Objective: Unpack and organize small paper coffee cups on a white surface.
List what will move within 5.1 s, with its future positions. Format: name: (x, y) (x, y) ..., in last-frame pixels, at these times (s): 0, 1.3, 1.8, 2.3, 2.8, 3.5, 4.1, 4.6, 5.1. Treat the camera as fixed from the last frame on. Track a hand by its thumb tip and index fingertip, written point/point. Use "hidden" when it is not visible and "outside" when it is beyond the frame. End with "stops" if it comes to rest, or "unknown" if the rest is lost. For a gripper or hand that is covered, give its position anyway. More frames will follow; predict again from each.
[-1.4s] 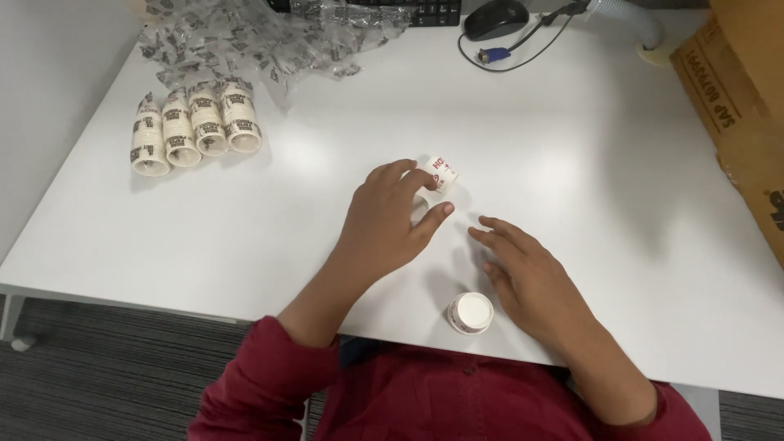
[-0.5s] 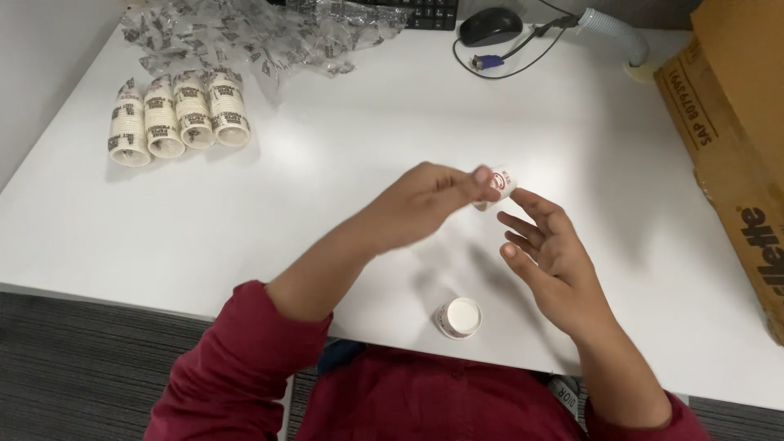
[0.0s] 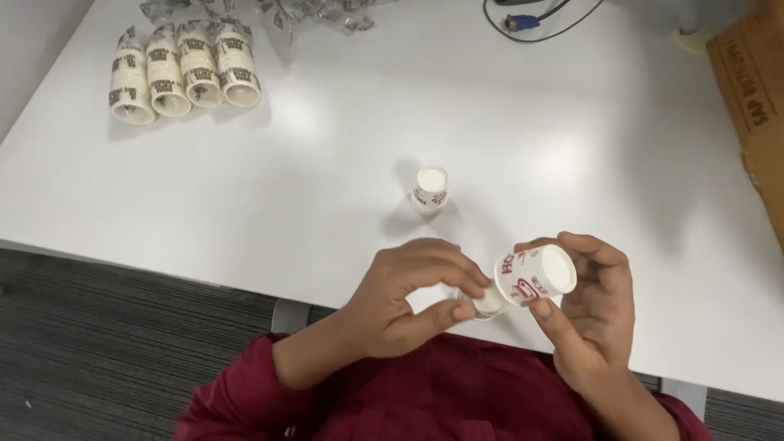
white paper cup with red print: (535, 274) (496, 298) (487, 303) (478, 304) stops
white paper cup with red print: (430, 189) (430, 189) (430, 189) (430, 189) (458, 201) (444, 229) (543, 237) (520, 265) (512, 283)
short stack of white paper cups: (429, 197) (429, 197) (429, 197) (429, 197) (454, 209) (440, 236) stops
left hand: (470, 324)/(484, 309) (480, 316)/(489, 292) (479, 312)/(482, 299) (456, 260)/(433, 194) (465, 262)/(423, 184) (448, 253)/(436, 208) (433, 246)/(416, 201) (467, 353)/(490, 282) (460, 352)/(483, 283)
right hand: (534, 295)/(565, 240) (505, 313)/(516, 290) (499, 311)/(507, 308) (548, 294)/(534, 254) (602, 256)/(506, 228) (506, 284)/(439, 248) (581, 282)/(549, 257) (523, 292)/(514, 275) (513, 304)/(530, 268)

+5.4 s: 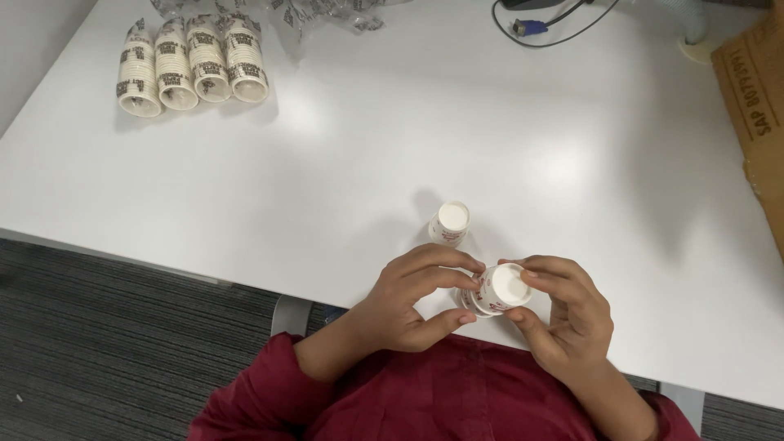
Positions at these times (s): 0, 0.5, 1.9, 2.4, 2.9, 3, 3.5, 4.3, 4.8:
white paper cup with red print: (503, 288) (498, 290) (486, 296) stops
white paper cup with red print: (451, 220) (451, 220) (451, 220) (453, 232) (453, 232) (455, 232) (457, 230) (455, 230) (542, 198)
left hand: (475, 322)/(477, 289) (477, 308)/(489, 277) (450, 265)/(426, 193) (457, 258)/(424, 186) (450, 258)/(440, 201) (448, 258)/(439, 202) (448, 256)/(442, 208) (447, 256)/(442, 213) (438, 243)/(411, 183)
right hand: (507, 313)/(525, 273) (498, 311)/(516, 280) (567, 297)/(526, 243) (529, 262)/(447, 248) (529, 275)/(446, 251) (531, 281)/(447, 252) (536, 286)/(450, 250) (533, 279)/(447, 255) (626, 283)/(547, 206)

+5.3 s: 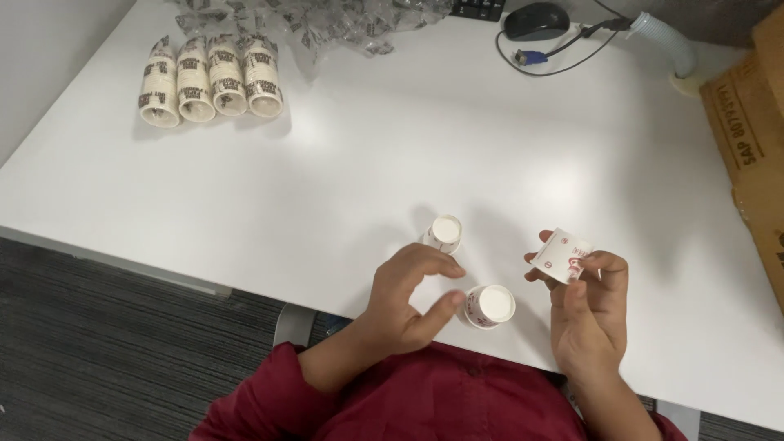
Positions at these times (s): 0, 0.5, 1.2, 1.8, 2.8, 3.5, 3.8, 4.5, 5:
white paper cup with red print: (562, 256) (558, 262) (531, 293) (537, 277) (531, 283) (520, 298) (523, 300) (509, 306) (494, 311)
left hand: (455, 284)/(451, 269) (492, 342)/(494, 241) (483, 373)/(502, 303) (479, 410)/(509, 331) (464, 416)/(499, 312) (487, 350)/(493, 249) (486, 361)/(494, 262) (479, 332)/(497, 298) (472, 325)/(482, 309)
right hand: (577, 280)/(582, 260) (552, 286)/(580, 242) (511, 328)/(554, 263) (520, 308)/(564, 265) (551, 295)/(562, 270) (521, 321)/(542, 270) (526, 320)/(554, 278) (508, 330)/(518, 293) (497, 332)/(499, 304)

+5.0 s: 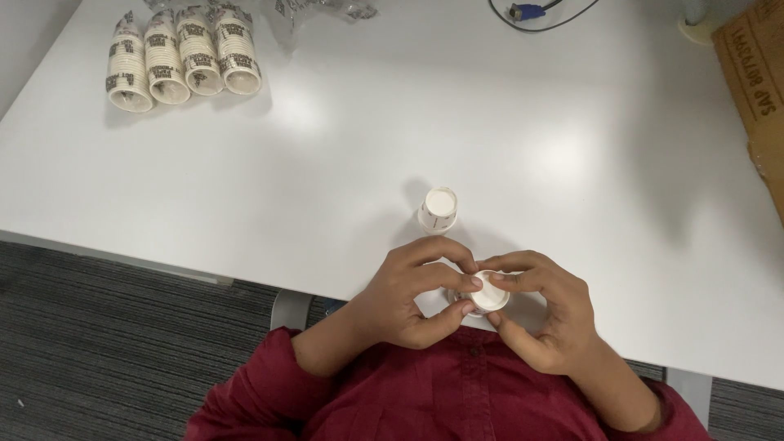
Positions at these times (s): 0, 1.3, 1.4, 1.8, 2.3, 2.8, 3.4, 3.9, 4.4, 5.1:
white paper cup with red print: (439, 207) (454, 230) (456, 233) (459, 233) (520, 205) (560, 227) (567, 244) (533, 259) (527, 277) (510, 286)
short stack of white paper cups: (437, 213) (449, 237) (450, 240) (451, 241) (440, 226) stops
left hand: (466, 306)/(475, 290) (446, 260)/(446, 201) (446, 261)/(450, 202) (444, 260)/(454, 211) (446, 251)/(439, 201) (459, 291)/(453, 238) (490, 338)/(500, 233) (441, 375)/(498, 271) (434, 391)/(491, 293) (438, 391)/(483, 302)
right hand: (493, 311)/(494, 282) (561, 297)/(455, 256) (544, 303)/(455, 254) (540, 309)/(450, 251) (606, 305)/(518, 220) (567, 251)/(576, 236) (588, 260)/(589, 219) (548, 274)/(563, 220) (540, 285)/(573, 248) (512, 304)/(545, 269)

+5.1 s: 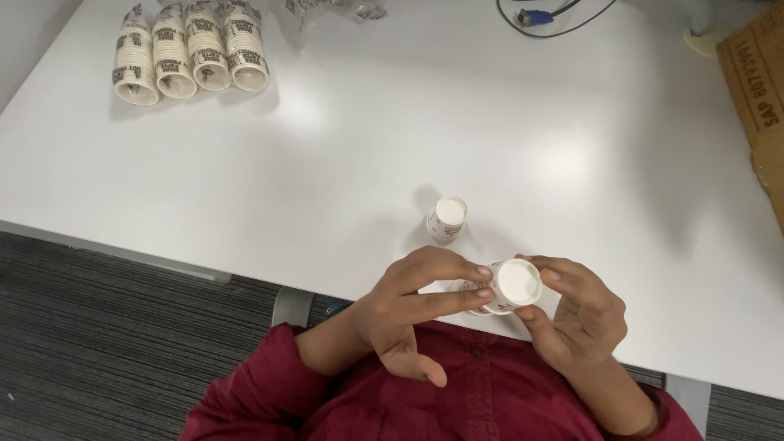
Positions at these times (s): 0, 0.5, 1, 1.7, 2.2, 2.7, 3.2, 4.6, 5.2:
white paper cup with red print: (511, 285) (502, 286) (491, 285) (489, 289) (491, 292) (484, 295) stops
white paper cup with red print: (448, 216) (448, 216) (448, 216) (448, 216) (448, 216) (448, 216) (448, 216) (535, 216) (551, 233)
left hand: (438, 389)/(485, 301) (442, 377)/(484, 287) (467, 336)/(479, 286) (478, 334)/(478, 293) (478, 310)/(494, 293) (469, 331)/(491, 290) (452, 252)/(438, 186) (421, 243)/(428, 184) (487, 326)/(499, 248)
right hand: (512, 305)/(546, 270) (502, 310)/(530, 271) (495, 303)/(513, 276) (508, 295)/(505, 286) (511, 293)/(511, 286) (522, 312)/(518, 283) (564, 291)/(477, 241) (599, 278)/(543, 212) (554, 246)/(573, 233)

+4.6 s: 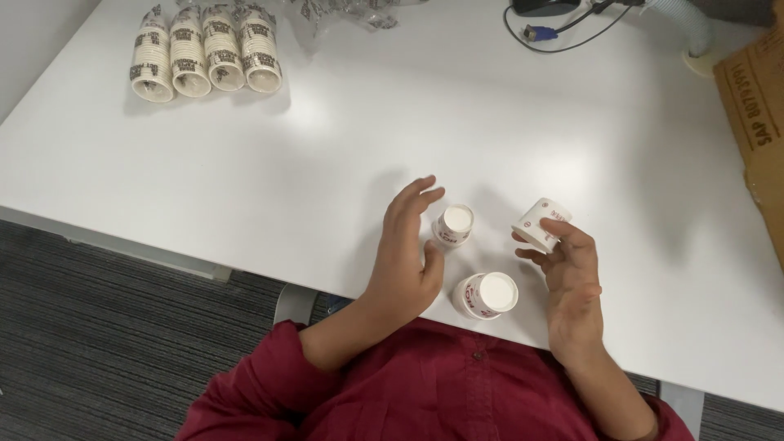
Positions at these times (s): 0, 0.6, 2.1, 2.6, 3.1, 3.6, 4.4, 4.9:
white paper cup with red print: (541, 225) (554, 242) (534, 264) (518, 291) (505, 291) (498, 293) (489, 292) (484, 293)
left hand: (426, 248)/(436, 191) (489, 332)/(503, 256) (462, 392)/(504, 292) (445, 388)/(486, 302) (476, 317)/(493, 277) (475, 310)/(496, 279) (478, 299)/(484, 283) (451, 242)/(427, 178)
right hand: (600, 287)/(546, 223) (556, 256)/(574, 244) (549, 286)/(564, 257) (520, 310)/(538, 260) (509, 308)/(523, 261) (503, 312)/(514, 275) (508, 300)/(502, 282) (552, 290)/(489, 240)

